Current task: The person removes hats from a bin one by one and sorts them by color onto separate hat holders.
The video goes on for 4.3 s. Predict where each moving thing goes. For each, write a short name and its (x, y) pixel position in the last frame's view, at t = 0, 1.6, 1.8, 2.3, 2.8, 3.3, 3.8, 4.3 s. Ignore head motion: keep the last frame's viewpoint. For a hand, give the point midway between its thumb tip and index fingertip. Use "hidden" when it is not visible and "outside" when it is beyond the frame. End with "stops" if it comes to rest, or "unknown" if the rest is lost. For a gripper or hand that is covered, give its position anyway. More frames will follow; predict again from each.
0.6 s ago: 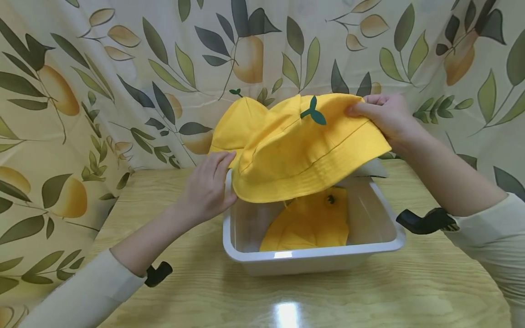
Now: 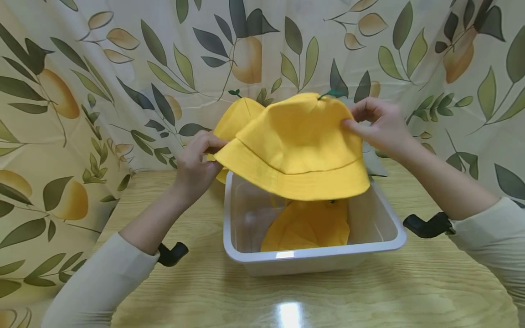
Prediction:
yellow bucket hat with green sprout: (299, 148) (308, 96) (306, 89) (263, 65) (232, 54) (234, 89) (240, 108) (245, 128)
left hand: (236, 147) (247, 128) (236, 129) (205, 109) (175, 93) (188, 117) (203, 134) (214, 156)
right hand: (354, 122) (384, 90) (389, 80) (359, 58) (324, 61) (306, 93) (302, 111) (301, 134)

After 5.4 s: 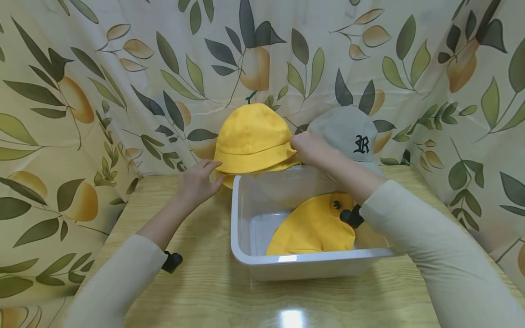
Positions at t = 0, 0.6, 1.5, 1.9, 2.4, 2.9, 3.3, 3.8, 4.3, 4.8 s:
yellow bucket hat with green sprout: (313, 228) (313, 228) (313, 228) (313, 228) (313, 228) (306, 232) (301, 226) (285, 208) (287, 191) (287, 193)
left hand: (232, 170) (255, 204) (264, 229) (263, 229) (261, 228) (261, 227) (260, 227) (255, 224) (260, 196) (267, 159)
right hand: (308, 151) (296, 166) (295, 215) (299, 223) (297, 228) (297, 233) (297, 225) (310, 188) (314, 174) (312, 181)

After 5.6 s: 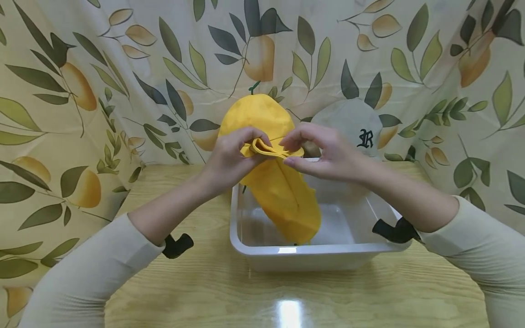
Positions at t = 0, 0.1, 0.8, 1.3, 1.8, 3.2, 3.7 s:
yellow bucket hat with green sprout: (281, 190) (282, 188) (282, 171) (281, 167) (299, 143) (262, 93) (254, 35)
left hand: (279, 152) (277, 150) (247, 144) (233, 144) (261, 172) (219, 123) (179, 54)
right hand: (297, 154) (296, 152) (333, 158) (350, 117) (361, 84) (344, 78) (356, 24)

